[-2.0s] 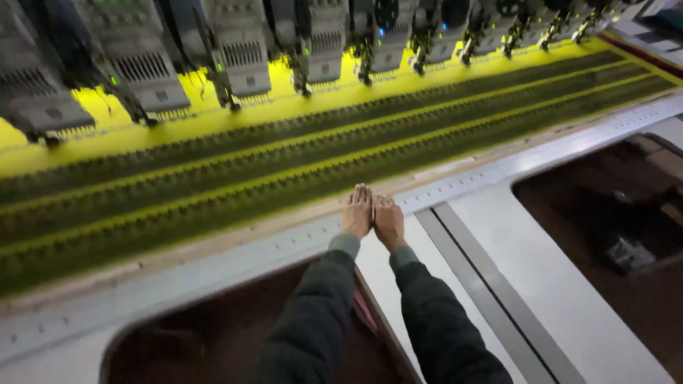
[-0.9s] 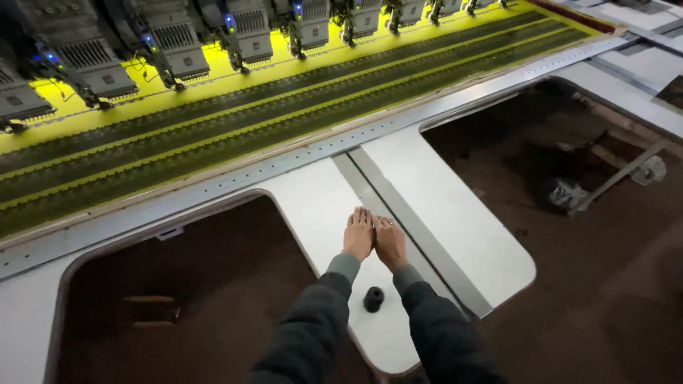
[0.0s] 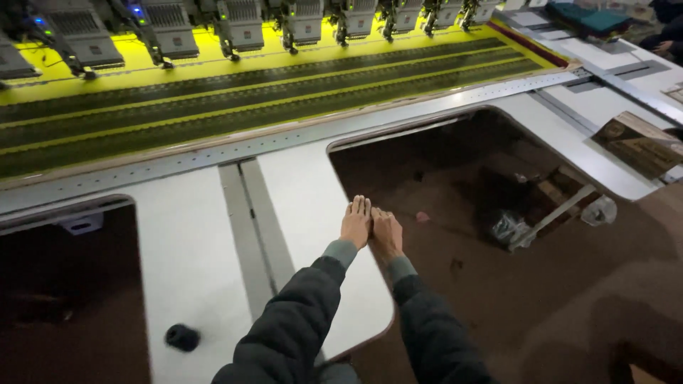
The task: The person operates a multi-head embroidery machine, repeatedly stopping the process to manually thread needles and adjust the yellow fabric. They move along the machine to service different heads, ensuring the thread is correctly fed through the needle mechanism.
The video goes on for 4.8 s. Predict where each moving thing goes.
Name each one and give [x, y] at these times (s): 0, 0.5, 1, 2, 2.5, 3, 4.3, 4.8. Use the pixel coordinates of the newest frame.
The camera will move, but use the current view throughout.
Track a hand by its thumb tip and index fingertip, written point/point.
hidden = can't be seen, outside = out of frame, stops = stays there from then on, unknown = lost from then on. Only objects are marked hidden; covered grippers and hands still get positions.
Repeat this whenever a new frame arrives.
left hand: [368, 221]/[368, 200] [374, 207]/[370, 187] [354, 182]/[344, 165] [287, 103]/[278, 92] [265, 94]/[258, 86] [240, 85]/[236, 80] [225, 81]/[228, 81] [223, 77]/[223, 75]
right hand: [373, 221]/[370, 209] [383, 200]/[375, 195] [362, 188]/[349, 163] [294, 116]/[281, 91] [271, 105]/[260, 80] [255, 103]/[245, 81] [242, 96]/[240, 94] [243, 98]/[241, 95]

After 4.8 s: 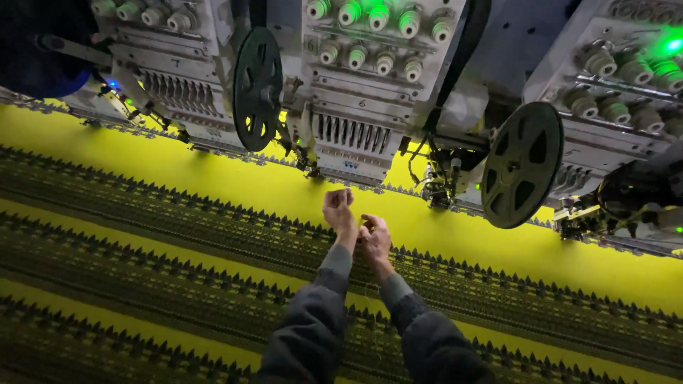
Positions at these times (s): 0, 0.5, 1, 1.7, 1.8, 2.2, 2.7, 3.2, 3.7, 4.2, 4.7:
pale thread piece: [365, 267] [371, 273] [367, 277] [364, 265] [367, 266] [241, 243] stops
left hand: [344, 190]/[344, 193] [357, 251]/[361, 256] [357, 181]/[359, 188] [363, 239]/[371, 246] [366, 247]/[364, 253] [368, 226]/[369, 200] [372, 241]/[380, 215] [359, 200]/[366, 194] [362, 181]/[367, 193] [361, 195]/[365, 196] [367, 182]/[367, 182]
right hand: [360, 227]/[362, 215] [361, 221]/[351, 213] [357, 238]/[344, 235] [363, 265]/[355, 258] [377, 261]/[370, 249] [377, 246]/[375, 208] [368, 246]/[375, 213] [363, 234]/[377, 203] [368, 244]/[375, 218] [375, 234]/[379, 212] [364, 239]/[370, 219]

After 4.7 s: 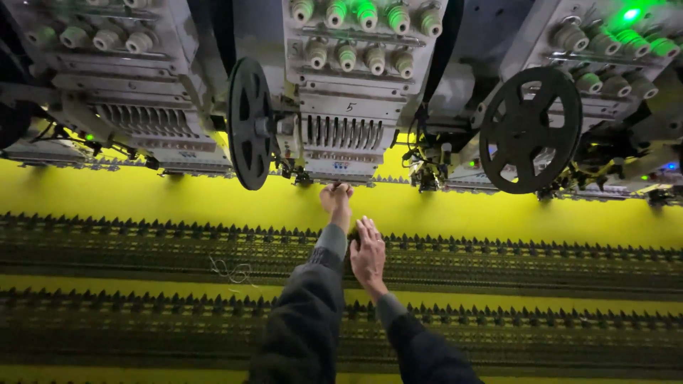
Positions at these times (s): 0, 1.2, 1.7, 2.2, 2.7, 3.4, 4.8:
pale thread piece: hidden [357, 224] [333, 247] [345, 284] [298, 283] [227, 282] [227, 282]
left hand: [345, 184]/[345, 184] [355, 186]/[356, 194] [327, 242]/[332, 248] [325, 271]/[324, 279] [372, 287]/[360, 253] [381, 260]/[370, 231] [368, 186]/[373, 184]
right hand: [354, 242]/[356, 221] [360, 217]/[348, 217] [342, 248]/[330, 245] [360, 292]/[356, 284] [358, 294]/[374, 249] [378, 268]/[392, 233] [367, 256]/[376, 227]

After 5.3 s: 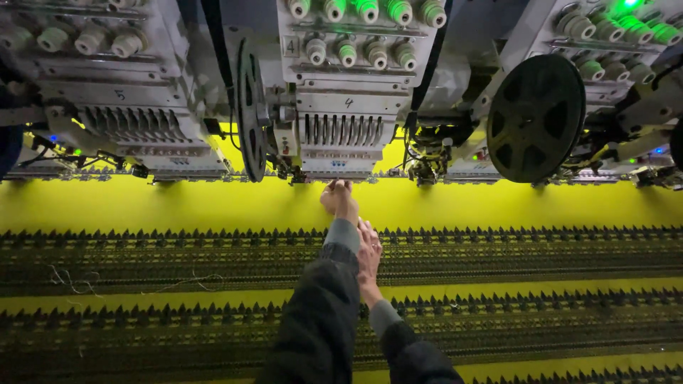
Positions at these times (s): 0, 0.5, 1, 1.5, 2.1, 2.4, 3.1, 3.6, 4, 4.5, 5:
pale thread piece: hidden hidden hidden hidden hidden hidden [355, 227] [352, 240] [357, 233] [360, 264] [359, 294]
left hand: [341, 181]/[341, 181] [329, 179]/[337, 179] [339, 177]/[342, 174] [340, 185]/[345, 185] [335, 180]/[336, 178] [333, 181]/[333, 178] [355, 231]/[354, 243] [341, 176]/[349, 178] [325, 175]/[327, 180] [326, 181]/[327, 188] [355, 279]/[359, 277]
right hand: [348, 248]/[350, 226] [337, 247]/[345, 223] [356, 234]/[361, 213] [360, 235]/[364, 214] [362, 213]/[358, 188] [357, 223]/[353, 194] [346, 197]/[345, 190] [354, 240]/[341, 236] [347, 233]/[335, 229] [351, 233]/[339, 232] [356, 274]/[348, 253]

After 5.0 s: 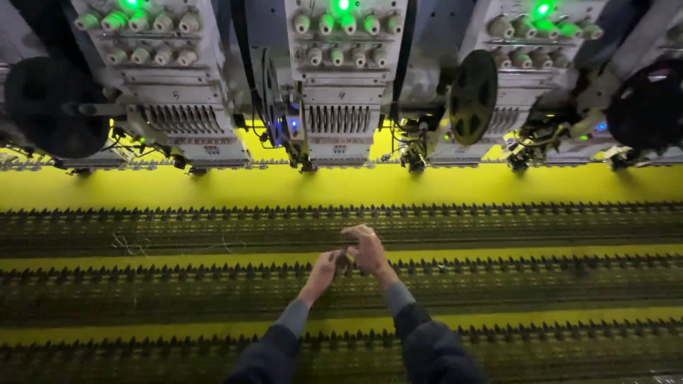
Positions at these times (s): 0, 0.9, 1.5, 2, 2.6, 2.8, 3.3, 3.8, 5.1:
pale thread piece: [347, 257] [248, 266] stops
pale thread piece: hidden hidden hidden hidden hidden [367, 237] [352, 253] [356, 233] [369, 272]
left hand: [347, 252]/[352, 253] [332, 267]/[347, 238] [355, 212]/[358, 209] [355, 176]/[350, 173] [349, 206]/[354, 210] [358, 259]/[365, 259] [357, 184]/[358, 187] [363, 162]/[358, 165] [366, 273]/[375, 258]
right hand: [349, 248]/[341, 231] [351, 273]/[349, 238] [385, 257]/[386, 232] [367, 256]/[367, 243] [370, 248]/[368, 240] [364, 218]/[359, 212] [362, 248]/[350, 246] [370, 233]/[357, 227] [398, 270]/[408, 240]

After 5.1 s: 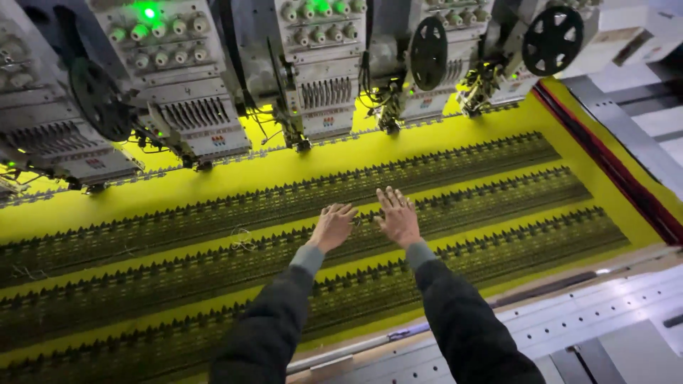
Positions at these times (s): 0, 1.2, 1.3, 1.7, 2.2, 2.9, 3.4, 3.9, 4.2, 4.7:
pale thread piece: hidden hidden hidden hidden hidden [419, 157] [415, 174] [352, 196] [344, 207] [356, 226]
left hand: [350, 225]/[355, 212] [401, 144]/[397, 137] [406, 142]/[401, 135] [402, 138]/[401, 134] [434, 205]/[435, 205] [409, 119]/[410, 124] [399, 194]/[403, 193] [318, 209]/[324, 206] [339, 231]/[343, 223] [342, 222]/[344, 219]
right hand: [376, 217]/[378, 191] [413, 165]/[422, 144] [414, 162]/[422, 140] [422, 162]/[426, 150] [421, 154]/[417, 150] [426, 158]/[416, 158] [410, 186]/[402, 182] [380, 199]/[380, 186] [351, 222]/[346, 200] [336, 230]/[335, 238]

